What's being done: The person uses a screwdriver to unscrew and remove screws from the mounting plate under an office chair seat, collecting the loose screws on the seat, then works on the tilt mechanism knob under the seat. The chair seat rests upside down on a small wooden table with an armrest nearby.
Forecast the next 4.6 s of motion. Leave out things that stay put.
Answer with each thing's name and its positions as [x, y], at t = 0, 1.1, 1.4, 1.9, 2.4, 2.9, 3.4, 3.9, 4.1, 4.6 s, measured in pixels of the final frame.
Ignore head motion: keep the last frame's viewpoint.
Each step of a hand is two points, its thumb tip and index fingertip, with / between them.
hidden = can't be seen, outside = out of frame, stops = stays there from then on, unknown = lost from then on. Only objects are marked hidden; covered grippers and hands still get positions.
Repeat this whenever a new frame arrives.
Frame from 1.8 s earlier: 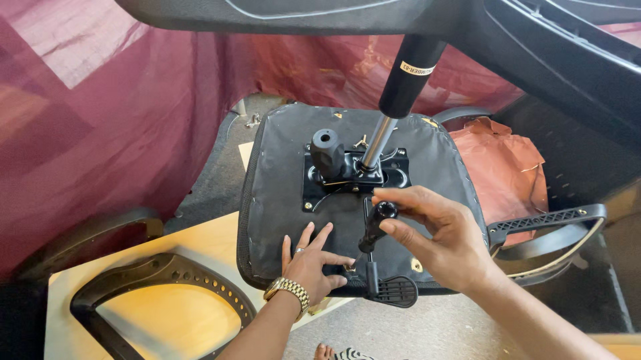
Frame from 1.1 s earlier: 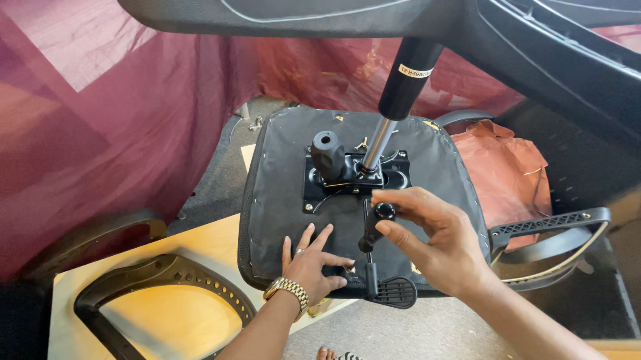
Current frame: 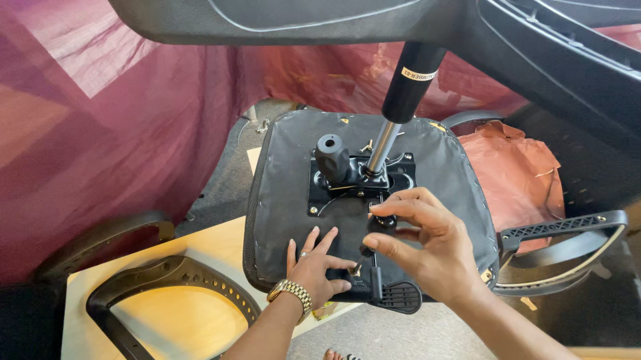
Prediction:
black-handled screwdriver: [373, 240] [369, 242] [365, 250] [366, 251] [368, 241] [370, 243] [376, 247] [369, 256] [369, 250] [379, 249]
left hand: [349, 291]/[354, 270] [349, 291]/[355, 272] [348, 289]/[356, 270] [348, 290]/[355, 272] [348, 290]/[353, 256] unknown
right hand: [373, 241]/[375, 213] [378, 230]/[369, 207] [362, 249]/[362, 221] [366, 243]/[363, 218] [380, 232]/[371, 210] [380, 235]/[372, 207] [388, 239]/[385, 210] [376, 249]/[375, 228] [386, 244]/[374, 218] [392, 246]/[392, 218]

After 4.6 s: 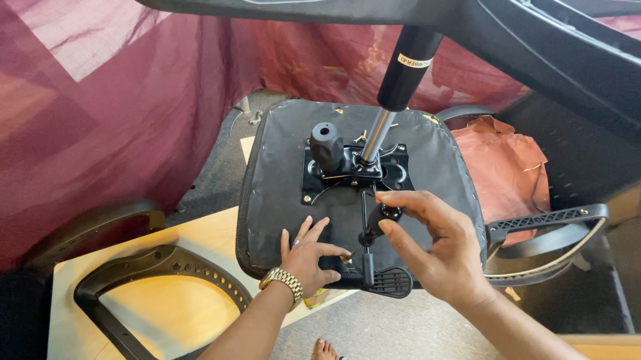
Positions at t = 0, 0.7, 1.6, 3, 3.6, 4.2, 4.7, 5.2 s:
left hand: [336, 282]/[348, 257] [346, 264]/[344, 257] stops
right hand: [385, 228]/[385, 200] [373, 231]/[377, 201] [372, 230]/[365, 201] [378, 221]/[373, 195] [366, 230]/[366, 198] [365, 231]/[367, 202] [371, 225]/[370, 200] [370, 220]/[368, 191]

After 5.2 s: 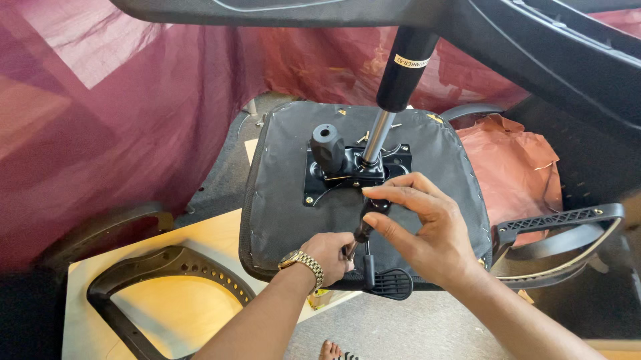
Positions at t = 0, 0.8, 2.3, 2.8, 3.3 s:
left hand: [353, 268]/[350, 258] [349, 272]/[349, 259] [349, 270]/[330, 253] stops

